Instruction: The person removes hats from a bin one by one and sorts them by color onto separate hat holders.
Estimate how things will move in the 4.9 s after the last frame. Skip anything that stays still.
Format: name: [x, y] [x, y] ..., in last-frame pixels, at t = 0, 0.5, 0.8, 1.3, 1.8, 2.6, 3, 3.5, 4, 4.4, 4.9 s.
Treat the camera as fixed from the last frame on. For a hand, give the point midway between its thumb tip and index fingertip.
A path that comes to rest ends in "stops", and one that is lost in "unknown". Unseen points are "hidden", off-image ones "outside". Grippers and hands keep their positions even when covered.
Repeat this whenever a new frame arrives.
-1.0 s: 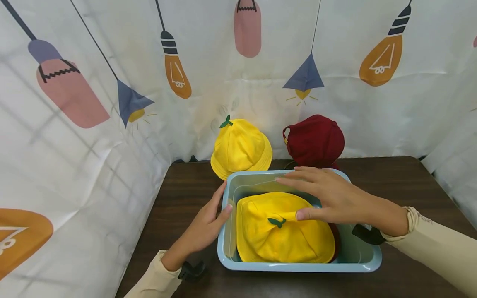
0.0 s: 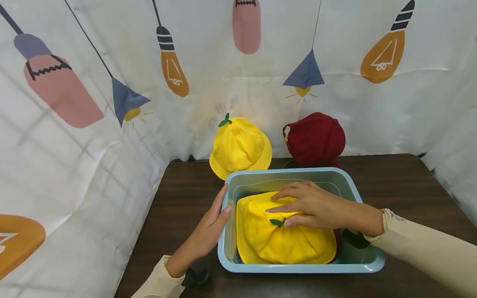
yellow bucket hat with green sprout: [284, 229] [285, 228] [288, 226] [292, 219] [292, 205] [277, 169] [267, 152] [257, 129] [240, 112] [222, 107] [225, 127]
right hand: [271, 220] [276, 214] [287, 207] [296, 191] [298, 167] [281, 130] [271, 111] [258, 89] [237, 76] [218, 71] [214, 95]

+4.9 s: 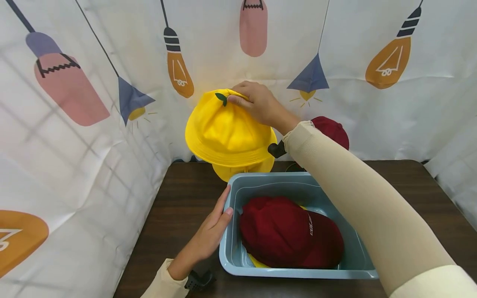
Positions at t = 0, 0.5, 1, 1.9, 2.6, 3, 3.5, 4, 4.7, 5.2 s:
yellow bucket hat with green sprout: [230, 129] [233, 140] [236, 148] [236, 150] [237, 150] [238, 149] stops
left hand: [223, 199] [223, 199] [223, 199] [224, 199] [196, 145] [208, 130] [213, 127] [210, 129] [211, 134] [210, 135]
right hand: [219, 96] [224, 112] [227, 120] [226, 123] [248, 119] [251, 134] [250, 138] [252, 137] [253, 140] [253, 141]

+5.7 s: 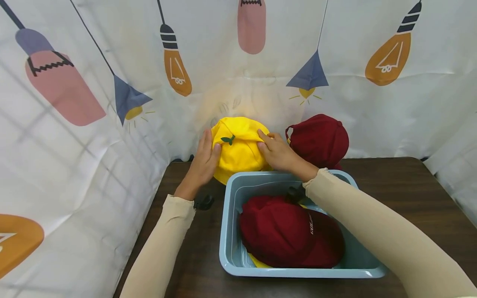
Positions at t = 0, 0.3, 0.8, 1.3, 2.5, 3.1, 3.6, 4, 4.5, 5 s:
dark red baseball cap: [290, 233] [290, 233] [290, 233] [290, 233] [288, 233] [288, 230] [290, 222] [297, 214] [304, 201] [314, 170]
left hand: [205, 135] [203, 139] [212, 172] [225, 191] stops
right hand: [251, 136] [253, 132] [261, 166] [258, 200] [260, 219] [270, 216] [285, 205] [296, 194] [306, 180] [321, 147]

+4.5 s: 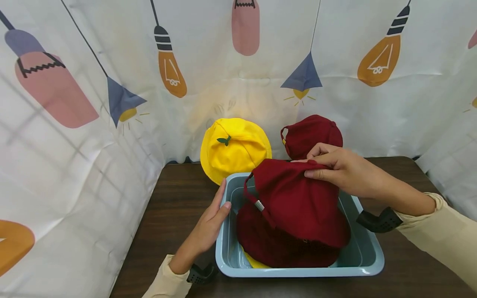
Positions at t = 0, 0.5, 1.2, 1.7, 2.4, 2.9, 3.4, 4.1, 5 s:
dark red baseball cap: [300, 200] [309, 170] [330, 112] [327, 114] [318, 134] [317, 138] [315, 141] stops
left hand: [220, 192] [220, 191] [220, 192] [220, 192] [220, 192] [221, 192] [220, 192] [228, 179] [305, 120]
right hand: [301, 179] [316, 147] [343, 86] [335, 91] [324, 118] [324, 127] [320, 121] [344, 112] [336, 135]

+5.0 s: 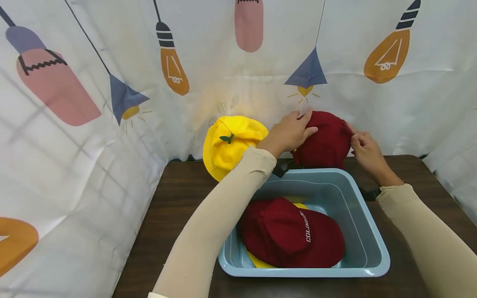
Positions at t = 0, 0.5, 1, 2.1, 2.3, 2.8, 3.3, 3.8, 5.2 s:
dark red baseball cap: [291, 233] [291, 233] [291, 233] [291, 233] [291, 233] [291, 233] [291, 233] [289, 235] [293, 216]
left hand: [309, 118] [303, 119] [302, 120] [254, 136] [231, 156] [219, 186] [226, 193] stops
right hand: [341, 133] [339, 142] [339, 142] [330, 120] [312, 136] [267, 187] [252, 218] [253, 225] [291, 196]

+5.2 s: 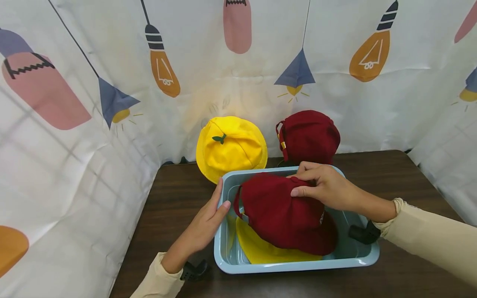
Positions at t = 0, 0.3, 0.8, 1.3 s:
dark red baseball cap: [287, 212] [287, 193] [304, 152] [332, 99]
right hand: [284, 192] [294, 174] [325, 130] [353, 73]

